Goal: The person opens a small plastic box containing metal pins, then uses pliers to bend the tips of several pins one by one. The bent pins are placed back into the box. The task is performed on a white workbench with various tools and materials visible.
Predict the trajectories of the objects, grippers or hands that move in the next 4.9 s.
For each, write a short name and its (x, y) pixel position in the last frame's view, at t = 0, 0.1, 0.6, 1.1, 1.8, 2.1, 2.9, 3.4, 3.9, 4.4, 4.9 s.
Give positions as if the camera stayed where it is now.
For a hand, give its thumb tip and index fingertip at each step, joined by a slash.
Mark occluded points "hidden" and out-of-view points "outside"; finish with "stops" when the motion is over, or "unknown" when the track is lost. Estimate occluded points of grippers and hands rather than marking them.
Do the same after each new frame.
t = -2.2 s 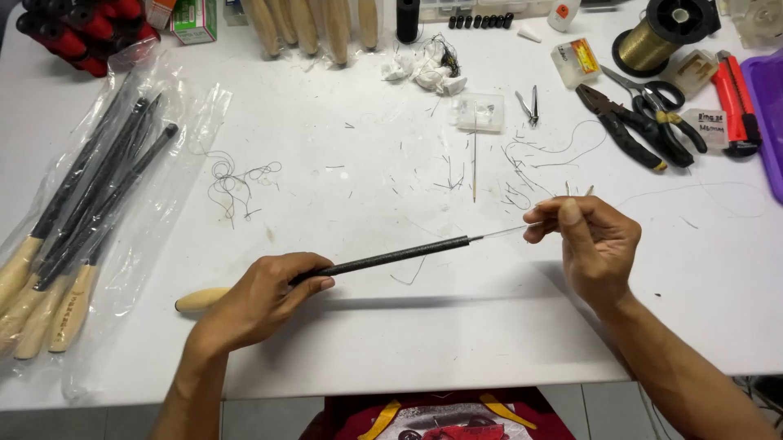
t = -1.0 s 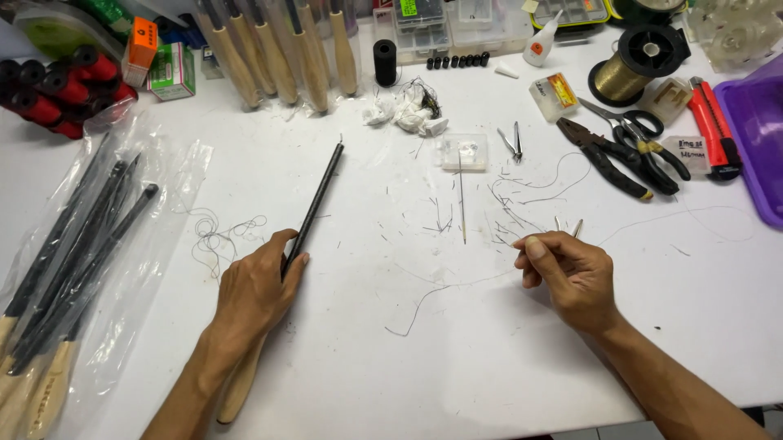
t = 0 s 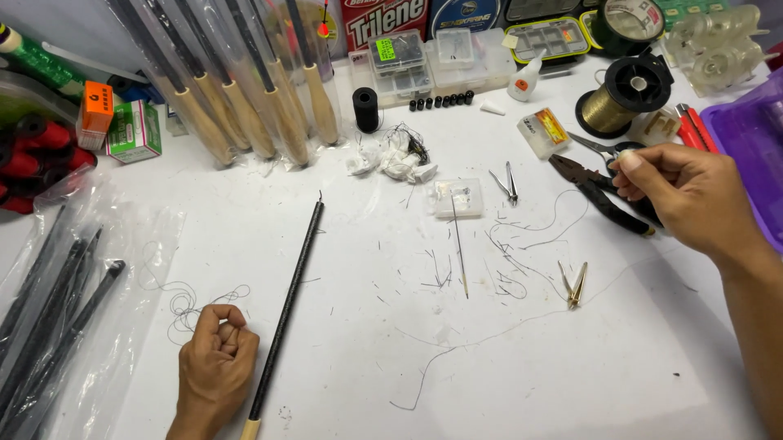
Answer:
small clear pin box with yellow label: (543, 132) (543, 132) (541, 128) (472, 234) (434, 296) (427, 308) (413, 323) (414, 324) (415, 321) (428, 310) (411, 305)
left hand: (241, 336)/(241, 333) (239, 333)/(237, 335) (250, 311)/(233, 312) (324, 326)/(304, 302) (434, 331)/(412, 271) (431, 344)/(395, 276) (424, 355)/(393, 296) (426, 357)/(394, 300) (428, 354)/(397, 295) (438, 362)/(407, 300) (429, 347)/(385, 284)
right hand: (625, 161)/(616, 169) (604, 155)/(601, 157) (526, 141)/(549, 104) (456, 249)/(453, 212) (419, 318)/(422, 271) (448, 348)/(416, 298) (432, 357)/(399, 327) (432, 357)/(399, 329) (430, 359)/(397, 329) (422, 254)/(423, 268) (412, 272)/(402, 268)

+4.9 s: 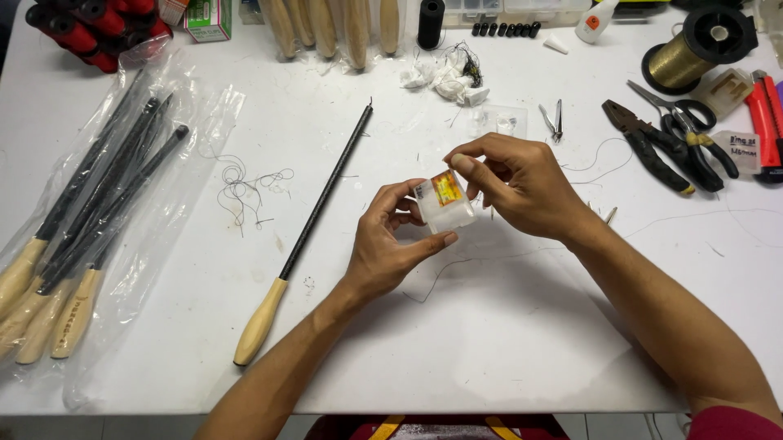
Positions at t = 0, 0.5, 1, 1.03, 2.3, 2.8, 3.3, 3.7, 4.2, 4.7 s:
small clear pin box with yellow label: (444, 203) (437, 202) (444, 204) (446, 205) (440, 205) (439, 167) (442, 159) stops
left hand: (454, 240)/(423, 182) (446, 235)/(413, 177) (449, 237)/(423, 177) (451, 240)/(424, 179) (437, 249)/(414, 200) (435, 243)/(410, 195) (439, 238)/(425, 189) (461, 239)/(434, 180) (462, 246)/(439, 187) (403, 195)/(392, 155)
right hand: (456, 160)/(445, 160) (451, 217)/(429, 182) (466, 183)/(444, 173) (466, 177)/(446, 170) (447, 158)/(441, 149) (452, 124)/(444, 109) (470, 123)/(466, 83) (597, 109)/(597, 90) (615, 180)/(615, 174) (698, 126)/(701, 121)

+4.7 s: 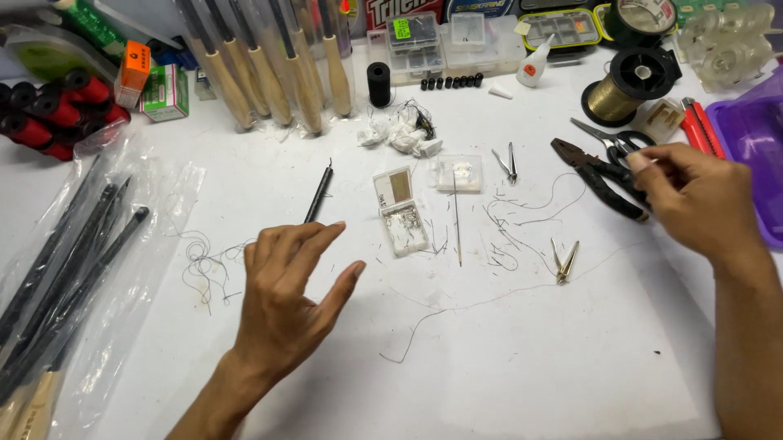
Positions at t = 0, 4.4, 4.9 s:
left hand: (358, 266)/(342, 229) (619, 308)/(629, 346) (399, 216)/(414, 275)

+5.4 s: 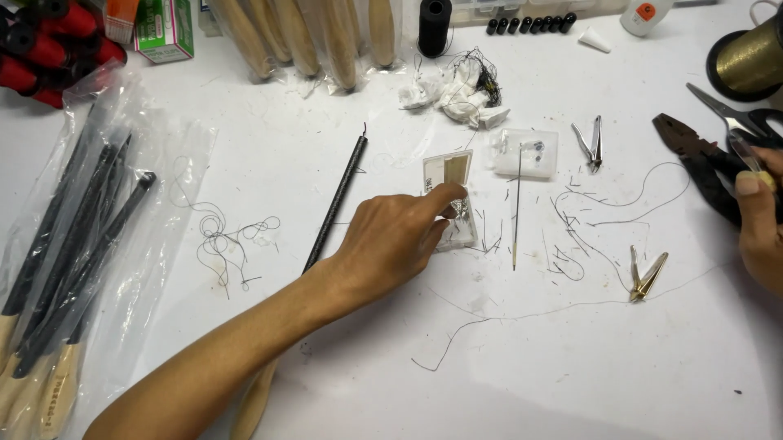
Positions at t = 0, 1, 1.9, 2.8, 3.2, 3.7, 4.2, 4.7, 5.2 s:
left hand: (439, 224)/(456, 195) (406, 220)/(445, 216) (460, 212)/(468, 191) (434, 269)/(465, 255) (439, 269)/(464, 254) (434, 272)/(460, 262) (428, 222)/(448, 195) (441, 211)/(462, 192) (427, 217)/(463, 203)

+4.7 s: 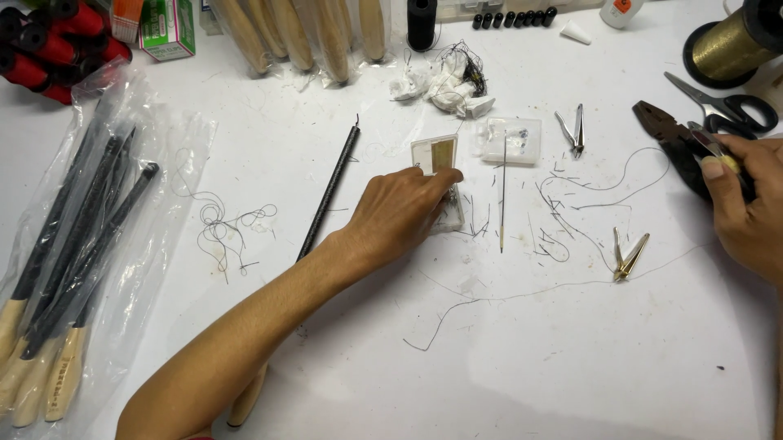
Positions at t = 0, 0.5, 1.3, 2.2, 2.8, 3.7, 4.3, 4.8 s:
small pliers with black and yellow handles: (722, 159) (722, 157) (720, 158) (725, 164) (483, 194) (476, 189) (472, 185) (466, 188)
left hand: (430, 198)/(450, 178) (417, 203)/(451, 188) (405, 205)/(431, 170) (398, 175)/(400, 154) (425, 157)/(423, 163) (425, 153)/(427, 155) (423, 148)/(426, 155) (423, 147)/(426, 156)
right hand: (714, 160)/(719, 137) (713, 159)/(720, 137) (711, 160)/(716, 137) (723, 163)/(732, 143) (467, 205)/(507, 202) (459, 197)/(499, 196) (457, 192)/(496, 192) (450, 194)/(488, 196)

